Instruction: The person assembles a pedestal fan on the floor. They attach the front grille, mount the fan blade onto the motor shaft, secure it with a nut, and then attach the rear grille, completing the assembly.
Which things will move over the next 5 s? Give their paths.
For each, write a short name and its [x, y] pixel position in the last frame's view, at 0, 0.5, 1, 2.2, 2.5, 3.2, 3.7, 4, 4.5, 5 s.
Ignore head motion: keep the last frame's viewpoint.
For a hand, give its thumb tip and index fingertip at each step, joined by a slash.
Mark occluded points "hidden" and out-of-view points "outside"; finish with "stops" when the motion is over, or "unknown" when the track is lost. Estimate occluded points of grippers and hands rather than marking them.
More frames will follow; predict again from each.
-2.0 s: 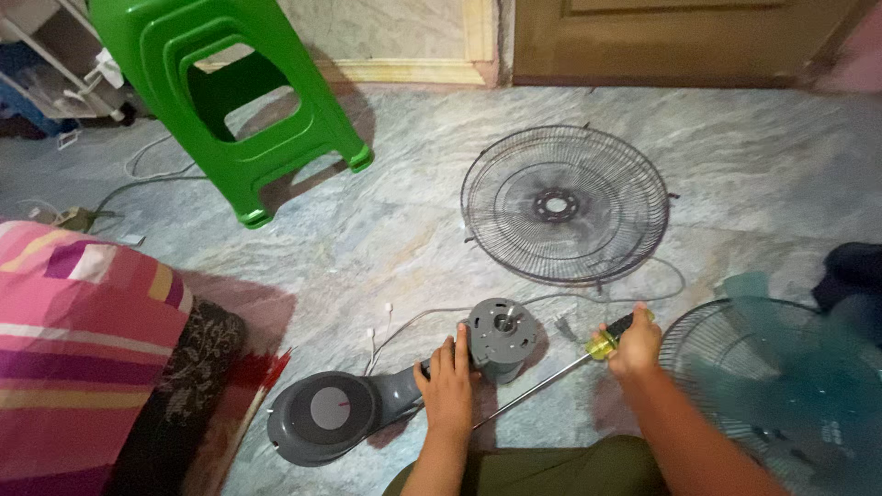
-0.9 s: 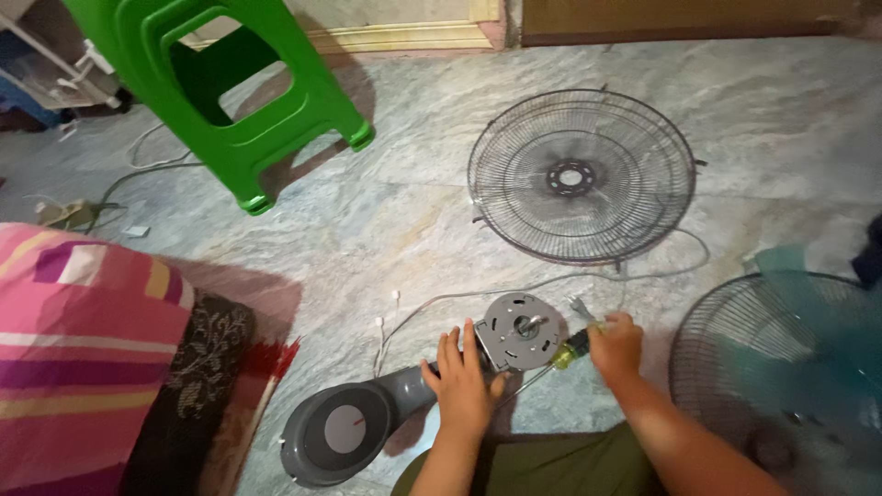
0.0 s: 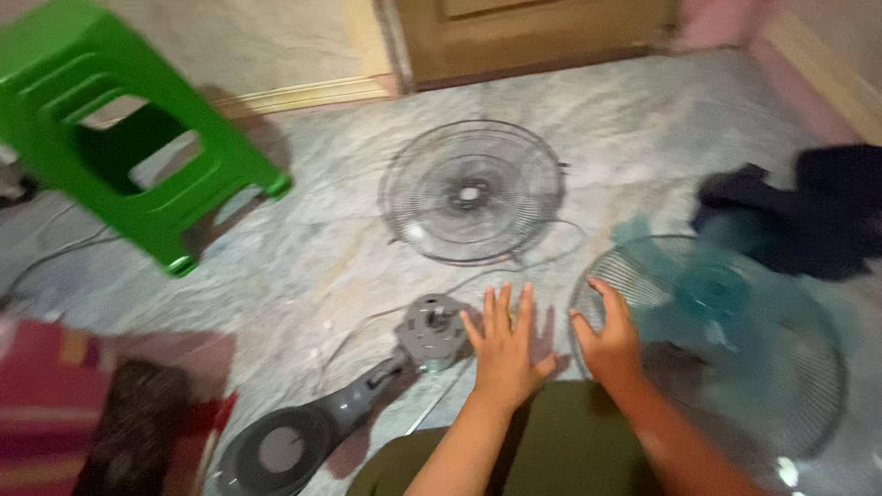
wire fan grille with open hub and clips: [469, 194] [469, 194] [469, 194] [469, 194] [469, 194] [465, 193] [456, 190] [448, 176] [409, 239] [411, 289]
gray plastic lock nut: [651, 379] [644, 380] [638, 382] [643, 380] [589, 326] hidden hidden hidden hidden [634, 373]
left hand: [555, 363]/[525, 287] [619, 380]/[620, 327] [625, 399]/[617, 372] [633, 395]/[628, 364] [562, 325]/[560, 305] [405, 252]/[381, 260] [400, 252]/[406, 254] [371, 237]/[380, 244] [254, 290]/[299, 275] [313, 390]/[304, 363]
right hand: [571, 311]/[590, 276] [656, 369]/[674, 333] [632, 399]/[645, 363] [633, 397]/[652, 362] [587, 334]/[601, 317] [533, 227]/[554, 229] [531, 219]/[529, 219] [538, 218]/[534, 219] [540, 209]/[531, 210] [540, 230]/[529, 222]

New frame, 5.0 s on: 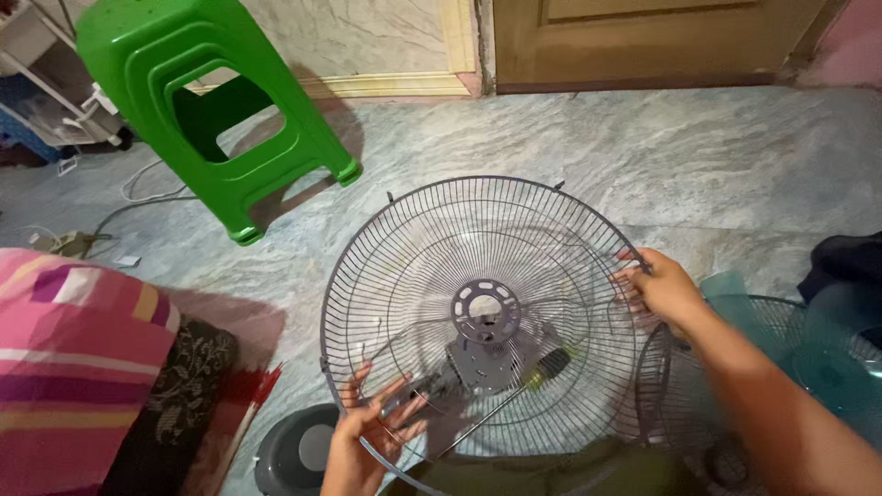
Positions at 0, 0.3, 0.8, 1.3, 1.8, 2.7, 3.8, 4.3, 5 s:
wire fan grille with open hub and clips: [485, 311] [492, 328] [499, 331] [495, 339] stops
left hand: [374, 398]/[367, 365] [365, 403]/[377, 385] [382, 415]/[387, 394] [386, 425]/[390, 402] [388, 436]/[390, 413] [383, 430]/[386, 409] [380, 420]/[381, 403] [381, 414]/[379, 401] [379, 408]/[348, 387]
right hand: [632, 274]/[620, 262] [635, 280]/[623, 270] [631, 278]/[622, 268] [621, 289]/[611, 282] [611, 296]/[603, 289] [610, 297]/[603, 293] [614, 308]/[608, 298] [618, 309]/[628, 284] [580, 347]/[584, 315]

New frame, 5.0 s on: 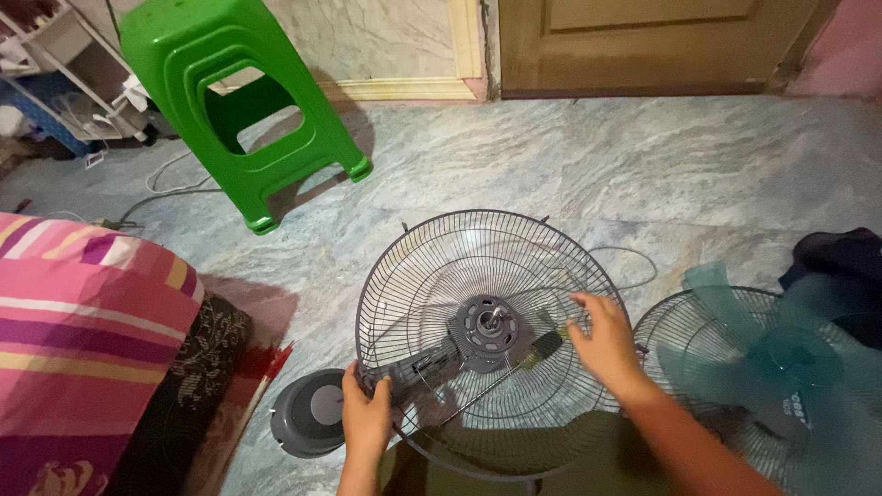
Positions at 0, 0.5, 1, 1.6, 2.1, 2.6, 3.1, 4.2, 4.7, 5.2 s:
gray plastic lock nut: [700, 437] [700, 437] [700, 437] [700, 437] [700, 437] [700, 437] [699, 445] [569, 335] [508, 318] [506, 321]
left hand: [385, 379]/[357, 362] [409, 372]/[362, 337] [530, 368]/[492, 302] [660, 410]/[648, 328] [681, 448]/[683, 393] [680, 453]/[669, 420] [691, 464]/[681, 423] [552, 363]/[546, 322] [496, 368]/[462, 314] [502, 366]/[466, 308]
right hand: [569, 324]/[574, 295] [548, 343]/[554, 308] [569, 355]/[589, 306] [682, 393]/[710, 348] [707, 448]/[726, 400] [697, 469]/[710, 424] [693, 461]/[704, 424] [562, 356]/[567, 310] [510, 338]/[506, 296] [510, 344]/[493, 306]

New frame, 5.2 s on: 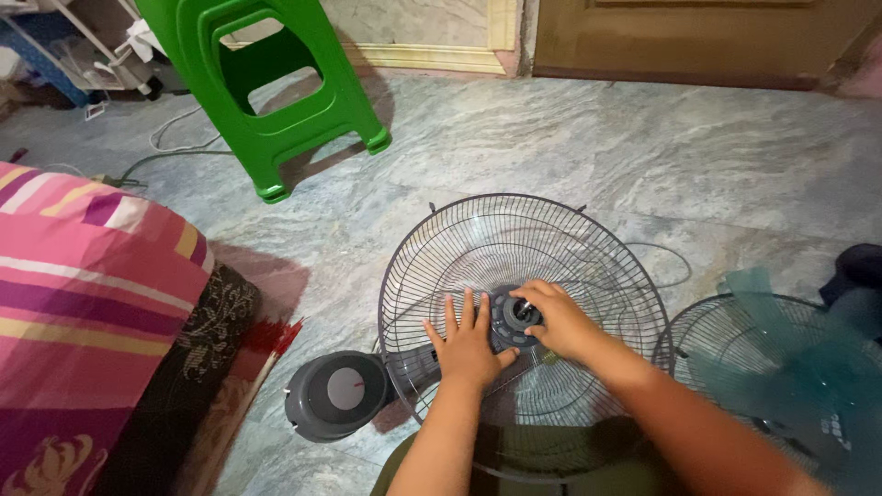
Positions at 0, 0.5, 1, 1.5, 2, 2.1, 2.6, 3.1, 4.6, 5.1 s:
right hand: [526, 336]/[512, 295] [521, 336]/[512, 297] [516, 341]/[515, 292] [515, 335]/[532, 301] [516, 334]/[522, 293] [516, 336]/[528, 296] [521, 331]/[524, 296] [525, 326]/[515, 289] [514, 335]/[529, 294] [512, 337]/[530, 298]

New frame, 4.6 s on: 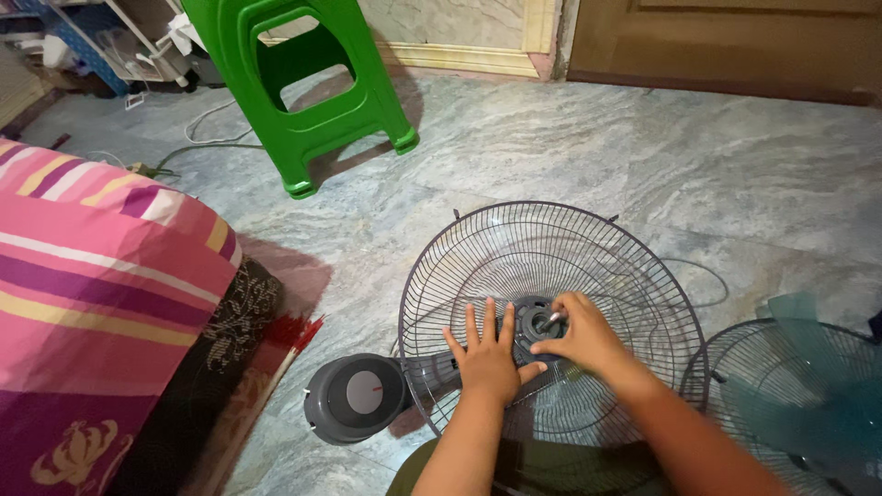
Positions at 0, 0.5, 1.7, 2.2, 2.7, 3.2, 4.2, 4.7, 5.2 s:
right hand: [535, 351]/[553, 310] [534, 352]/[554, 313] [544, 350]/[536, 297] [541, 355]/[535, 299] [547, 354]/[538, 304] [552, 352]/[540, 299] [547, 360]/[556, 316] [560, 357]/[564, 325] [558, 369]/[558, 336]

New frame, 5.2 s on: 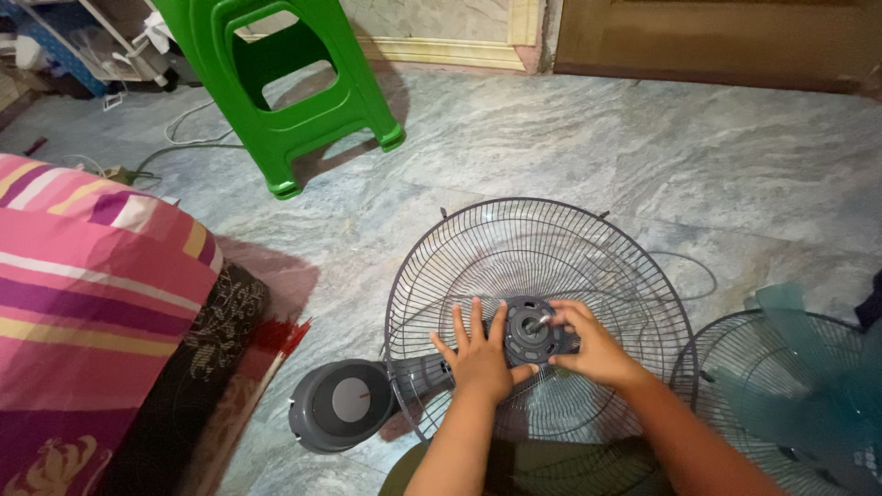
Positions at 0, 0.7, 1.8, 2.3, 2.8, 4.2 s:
right hand: [550, 366]/[549, 332] [522, 353]/[551, 318] [528, 355]/[525, 313] [542, 355]/[514, 316] [540, 358]/[531, 300] [552, 356]/[560, 326]

